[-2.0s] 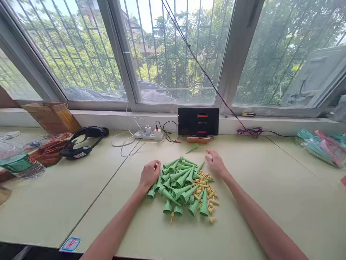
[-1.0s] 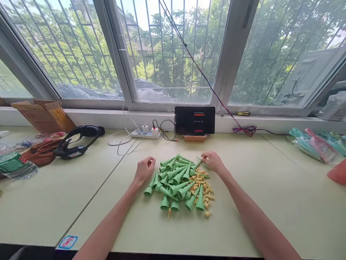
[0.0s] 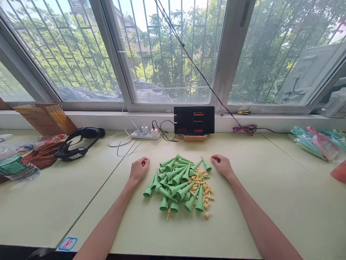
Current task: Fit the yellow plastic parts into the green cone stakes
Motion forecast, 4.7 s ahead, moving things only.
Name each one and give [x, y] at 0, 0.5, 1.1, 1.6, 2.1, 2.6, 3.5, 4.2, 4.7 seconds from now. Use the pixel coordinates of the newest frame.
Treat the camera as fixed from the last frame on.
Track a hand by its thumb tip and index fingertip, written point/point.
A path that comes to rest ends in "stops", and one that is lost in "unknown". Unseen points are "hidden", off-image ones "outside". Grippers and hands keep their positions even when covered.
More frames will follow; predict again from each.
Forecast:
green cone stake: [206, 165] [206, 165] [204, 164] [209, 156] [193, 160] [187, 162] [195, 165] [185, 158] [186, 164]
left hand: [150, 160]/[150, 163] [152, 159]/[152, 163] [154, 160]/[154, 163] [158, 154]/[159, 156] [186, 173]/[187, 164] [185, 169]/[187, 163] [197, 172]/[197, 167] [189, 166]/[187, 163] [192, 170]/[189, 170]
right hand: [212, 159]/[211, 160] [204, 159]/[206, 158] [205, 164]/[204, 160] [209, 155]/[209, 152] [192, 163]/[191, 162] [193, 164]/[191, 163] [201, 171]/[199, 172] [200, 170]/[202, 173] [198, 163]/[199, 168]

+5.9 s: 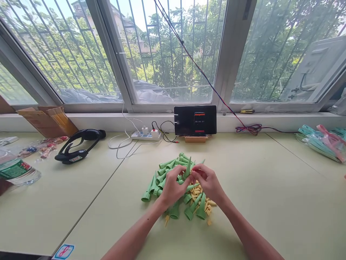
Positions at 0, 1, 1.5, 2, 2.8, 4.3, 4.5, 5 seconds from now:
green cone stake: [188, 169] [184, 159] [187, 162] [187, 162] [188, 164] [188, 165] stops
left hand: [192, 175]/[190, 175] [188, 168]/[189, 167] [193, 174]/[193, 167] [192, 174]/[192, 168] [192, 175]/[190, 170] [193, 176]/[190, 170] stops
right hand: [193, 172]/[192, 174] [196, 169]/[194, 169] [197, 170]/[194, 168] [196, 170]/[194, 169] [194, 170]/[193, 172] [196, 170]/[196, 177] [196, 170]/[199, 180] [196, 168]/[201, 180]

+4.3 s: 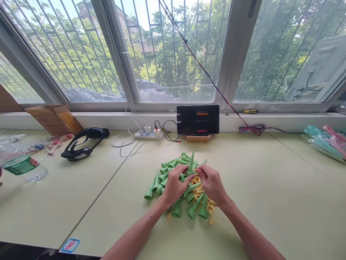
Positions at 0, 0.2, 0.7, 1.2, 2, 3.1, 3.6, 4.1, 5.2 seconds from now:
right hand: [198, 169]/[198, 176] [198, 169]/[201, 179] [199, 167]/[203, 180] [197, 170]/[199, 176] [198, 168]/[201, 177] [199, 171]/[199, 178] [199, 169]/[202, 179] [198, 171]/[193, 168] [199, 172]/[196, 174]

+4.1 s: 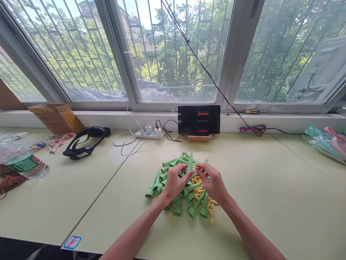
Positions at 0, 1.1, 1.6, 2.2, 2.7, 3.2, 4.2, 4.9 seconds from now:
green cone stake: [190, 162] [191, 166] [192, 165] [194, 167] [197, 167] [194, 166] stops
left hand: [195, 171]/[191, 169] [195, 175]/[191, 170] [196, 177]/[192, 170] [195, 175]/[196, 165] [193, 173]/[197, 163] [193, 173]/[196, 163] [194, 175]/[194, 171] [195, 177]/[195, 167]
right hand: [198, 170]/[194, 168] [200, 171]/[197, 174] [199, 171]/[198, 176] [198, 170]/[203, 181] [198, 169]/[203, 179] [198, 169]/[199, 179] stops

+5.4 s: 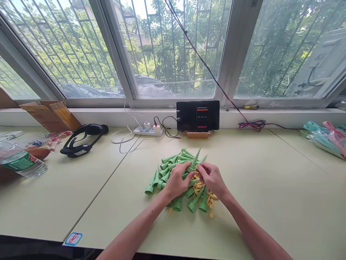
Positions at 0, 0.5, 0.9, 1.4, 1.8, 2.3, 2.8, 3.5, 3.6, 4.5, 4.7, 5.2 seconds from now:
green cone stake: [194, 162] [193, 161] [194, 162] [194, 162] [194, 162] [191, 164] [186, 172] [188, 175] stops
yellow plastic pin: [170, 212] [170, 212] [170, 212] [170, 212] [170, 212] [170, 212] [170, 212] [170, 212] [170, 212] hidden hidden [191, 167]
left hand: [194, 173]/[194, 163] [194, 171]/[193, 164] [194, 172]/[195, 164] [194, 172]/[197, 167] [194, 172]/[195, 169] [192, 168]/[192, 165] [188, 170]/[190, 163] [183, 160]/[183, 164] [181, 159]/[180, 165] [180, 158]/[175, 169] [180, 158]/[175, 170] [181, 159]/[180, 168]
right hand: [198, 165]/[199, 176] [197, 166]/[197, 173] [197, 166]/[199, 175] [196, 167]/[201, 177] [197, 167]/[202, 177] [196, 169]/[200, 178] [200, 164]/[204, 173] [204, 162]/[205, 169] [203, 163]/[203, 169] [176, 209]/[177, 217] [175, 211]/[177, 219] [195, 170]/[190, 172]

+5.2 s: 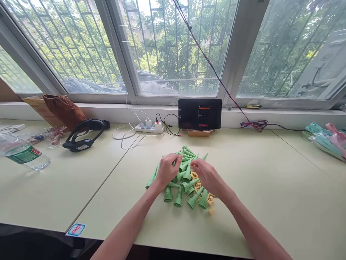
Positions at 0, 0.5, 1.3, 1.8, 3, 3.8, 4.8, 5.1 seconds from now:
green cone stake: [188, 172] [186, 172] [187, 175] [186, 173] [186, 174] [187, 174] [182, 161] [182, 158]
left hand: [182, 156]/[180, 165] [191, 169]/[194, 166] [190, 167]/[192, 169] [193, 171]/[191, 171] [194, 176]/[191, 176] [196, 180]/[189, 173] [188, 166]/[187, 160] [186, 164]/[188, 157]
right hand: [195, 167]/[190, 169] [197, 164]/[195, 164] [195, 164]/[193, 165] [202, 158]/[202, 163] [201, 159]/[200, 163] [200, 160]/[199, 164] stops

